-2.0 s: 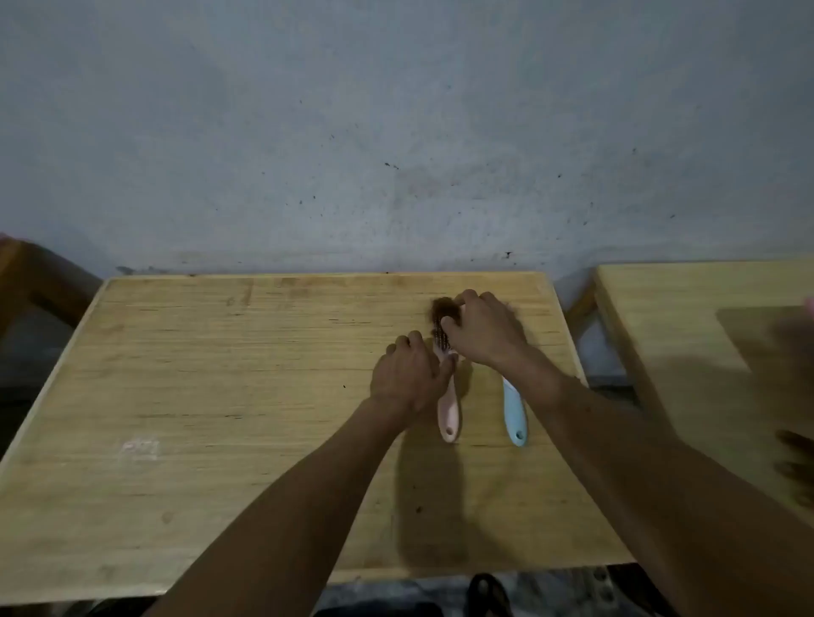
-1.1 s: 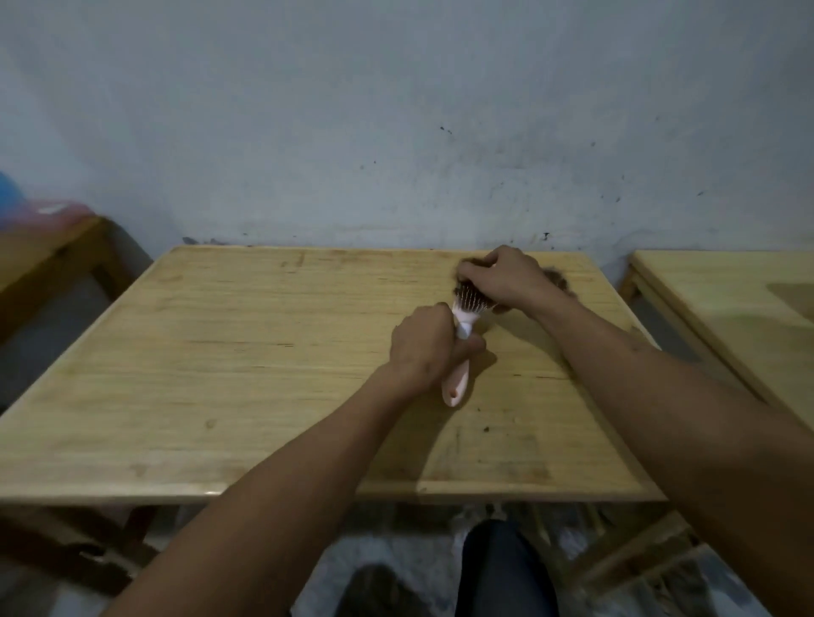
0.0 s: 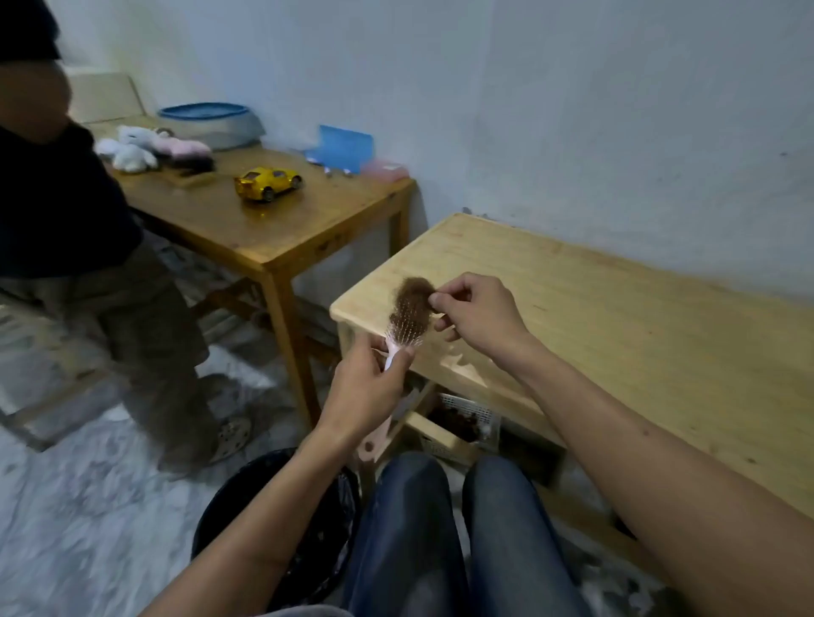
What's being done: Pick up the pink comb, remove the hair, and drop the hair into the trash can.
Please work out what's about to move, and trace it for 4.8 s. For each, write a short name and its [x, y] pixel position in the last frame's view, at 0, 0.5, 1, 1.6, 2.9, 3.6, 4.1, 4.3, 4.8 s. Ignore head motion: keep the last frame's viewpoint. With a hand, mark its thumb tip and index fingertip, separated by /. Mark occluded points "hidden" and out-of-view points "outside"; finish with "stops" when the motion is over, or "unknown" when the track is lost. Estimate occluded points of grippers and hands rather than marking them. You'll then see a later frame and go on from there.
pink hairbrush: [394, 359] [281, 410] [209, 503] [144, 568] [172, 527] [166, 535] [194, 519] [183, 519] [180, 519]
brown hair clump: [412, 303] [304, 356] [229, 436] [144, 507] [186, 463] [194, 465] [212, 466] [221, 469] [204, 466]
left hand: [411, 341]/[398, 346] [300, 375]/[298, 403] [247, 453]/[234, 482] [169, 516]/[153, 575] [188, 519]/[188, 524] [178, 531]/[180, 541] [202, 519]/[203, 517] [192, 515]/[194, 510] [189, 512]/[190, 513]
right hand: [435, 299]/[438, 299] [324, 348]/[324, 349] [252, 417]/[258, 421] [270, 425]/[264, 433] [249, 455]/[250, 468] [235, 456]/[242, 467] [228, 446]/[221, 438] [238, 452]/[235, 466] [246, 438]/[238, 435]

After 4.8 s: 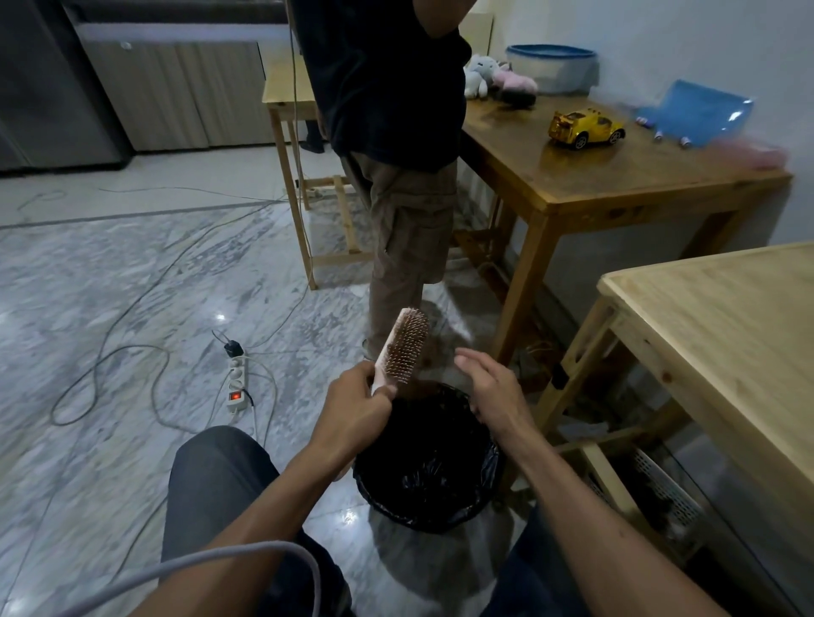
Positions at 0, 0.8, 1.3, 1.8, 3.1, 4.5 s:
pink hairbrush: [385, 382] [359, 376] [366, 375] [369, 375] [349, 395] [398, 378]
brown hair clump: [418, 354] [421, 392] [430, 415] [451, 426] [406, 361] [439, 407]
left hand: [393, 381]/[394, 382] [367, 376]/[366, 385] [375, 383]/[372, 392] [375, 380]/[375, 390] [357, 397]/[356, 396] [400, 386]/[404, 388]
right hand: [458, 353]/[450, 347] [479, 377]/[468, 385] [450, 364]/[443, 383] [460, 365]/[451, 367] [470, 352]/[465, 366] [424, 370]/[425, 382]

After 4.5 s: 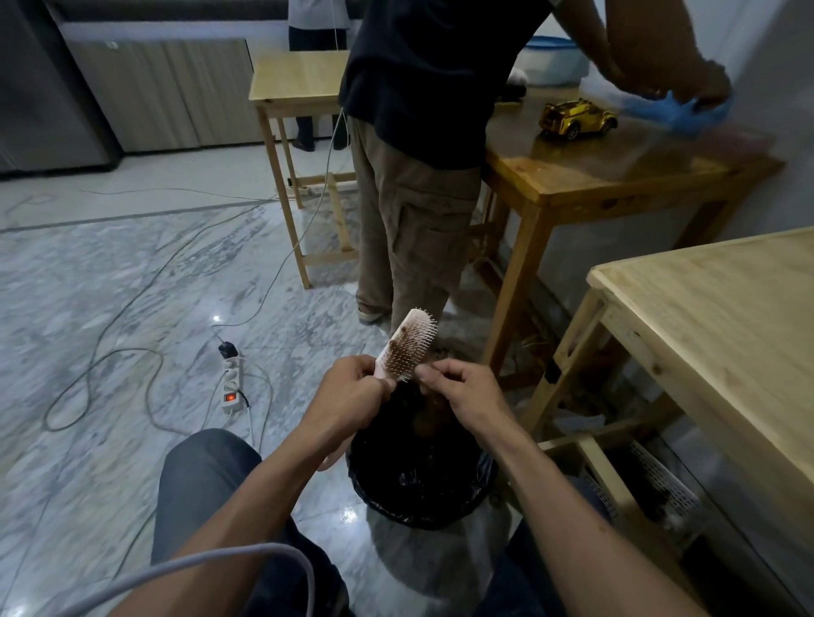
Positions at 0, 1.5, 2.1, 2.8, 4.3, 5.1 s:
pink hairbrush: [388, 377] [337, 366] [399, 379] [373, 356] [370, 346] [373, 359]
brown hair clump: [430, 405] [448, 398] [406, 419] [402, 406] [444, 436] hidden
left hand: [390, 385]/[394, 386] [340, 366]/[346, 367] [399, 390]/[400, 369] [375, 358]/[376, 345] [359, 359]/[379, 328] [367, 364]/[376, 343]
right hand: [414, 367]/[416, 379] [452, 352]/[450, 370] [443, 346]/[431, 349] [444, 368]/[438, 362] [435, 351]/[427, 366] [425, 353]/[421, 351]

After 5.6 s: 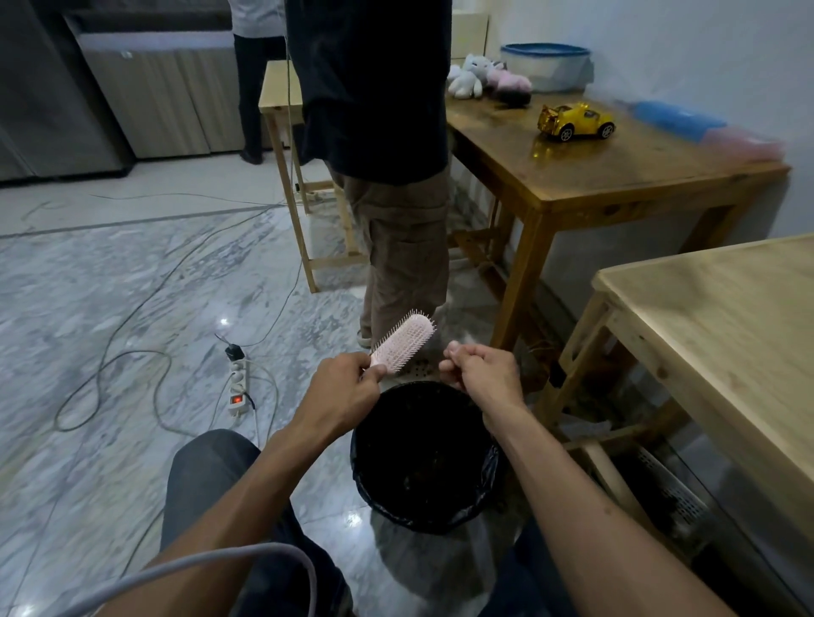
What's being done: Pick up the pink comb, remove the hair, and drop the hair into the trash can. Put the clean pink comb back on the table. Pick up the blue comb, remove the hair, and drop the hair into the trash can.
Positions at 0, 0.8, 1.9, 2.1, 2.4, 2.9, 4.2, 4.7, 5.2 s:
pink hairbrush: [382, 364] [440, 324] outside outside outside outside outside stops
light blue hairbrush: hidden hidden hidden hidden hidden hidden outside outside [598, 338]
dark brown hair clump: hidden hidden hidden hidden hidden hidden hidden outside [650, 311]
left hand: [382, 363]/[376, 386] [431, 341]/[431, 331] outside outside outside outside unknown
right hand: [451, 344]/[440, 359] [475, 297]/[470, 297] outside outside outside outside unknown

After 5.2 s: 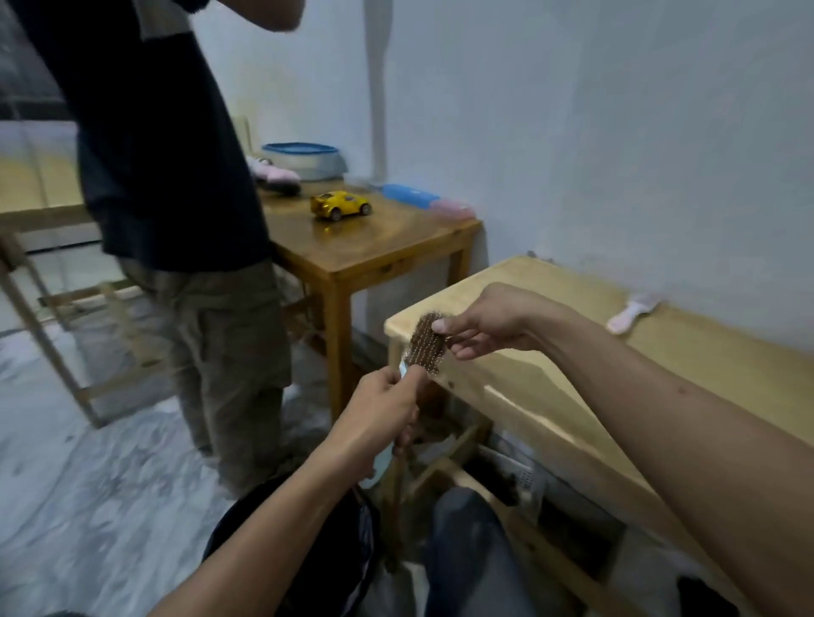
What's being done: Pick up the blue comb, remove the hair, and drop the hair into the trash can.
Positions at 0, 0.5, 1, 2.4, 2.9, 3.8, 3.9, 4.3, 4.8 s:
light blue hairbrush: [408, 371] [268, 501] [210, 544] [227, 485] [175, 503] [131, 473] [151, 456] [229, 444] [154, 475]
dark brown hair clump: [427, 341] [272, 460] [225, 486] [253, 453] [186, 468] [134, 435] [166, 424] [248, 413] [160, 432]
left hand: [426, 369]/[426, 387] [260, 487]/[260, 518] [198, 529]/[195, 560] [228, 469]/[217, 505] [174, 486]/[181, 511] [132, 454]/[146, 475] [158, 442]/[157, 470] [212, 460]/[222, 443] [148, 495]/[138, 489]
right hand: [437, 330]/[450, 340] [288, 452]/[291, 458] [314, 436]/[314, 445] [267, 431]/[261, 441] [280, 451]/[284, 468] [305, 452]/[315, 477] [300, 453]/[301, 473] [248, 433]/[241, 445] [273, 461]/[267, 478]

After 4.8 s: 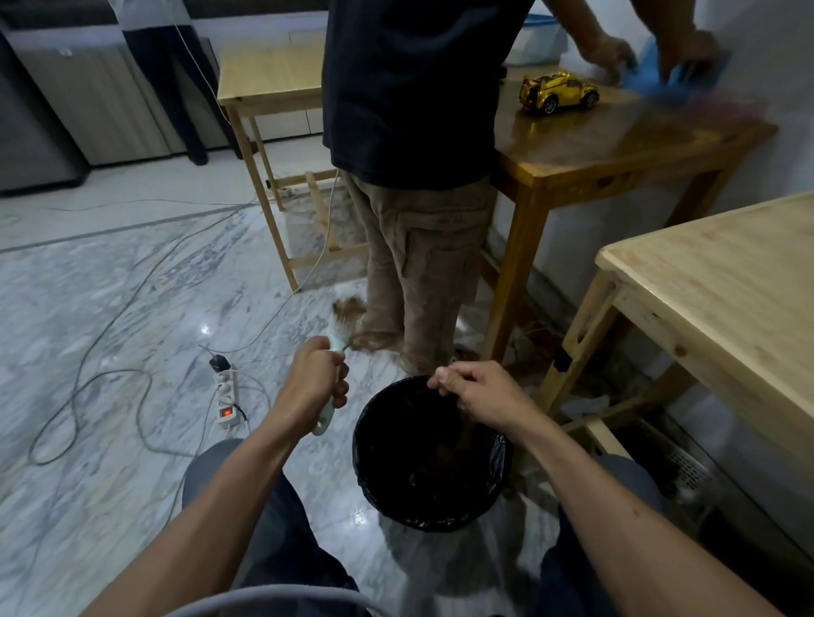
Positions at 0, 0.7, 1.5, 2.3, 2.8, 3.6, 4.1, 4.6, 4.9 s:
light blue hairbrush: [337, 346] [354, 340] [364, 350] [403, 360] [380, 357] [378, 362] [395, 369] [404, 374] [384, 370]
dark brown hair clump: [348, 312] [360, 302] [383, 322] [424, 346] [401, 341] [453, 427] hidden hidden hidden
left hand: [334, 362]/[328, 355] [358, 353]/[362, 349] [368, 360]/[371, 359] [401, 367]/[410, 358] [381, 364]/[389, 357] [375, 370]/[377, 359] [392, 370]/[396, 368] [412, 373]/[400, 366] [388, 369]/[374, 369]
right hand: [438, 369]/[430, 383] [442, 360]/[438, 363] [443, 355]/[434, 365] [420, 332]/[421, 336] [439, 343]/[428, 347] [434, 342]/[428, 345] [423, 325]/[422, 332] [445, 344]/[441, 356] [455, 346]/[450, 363]

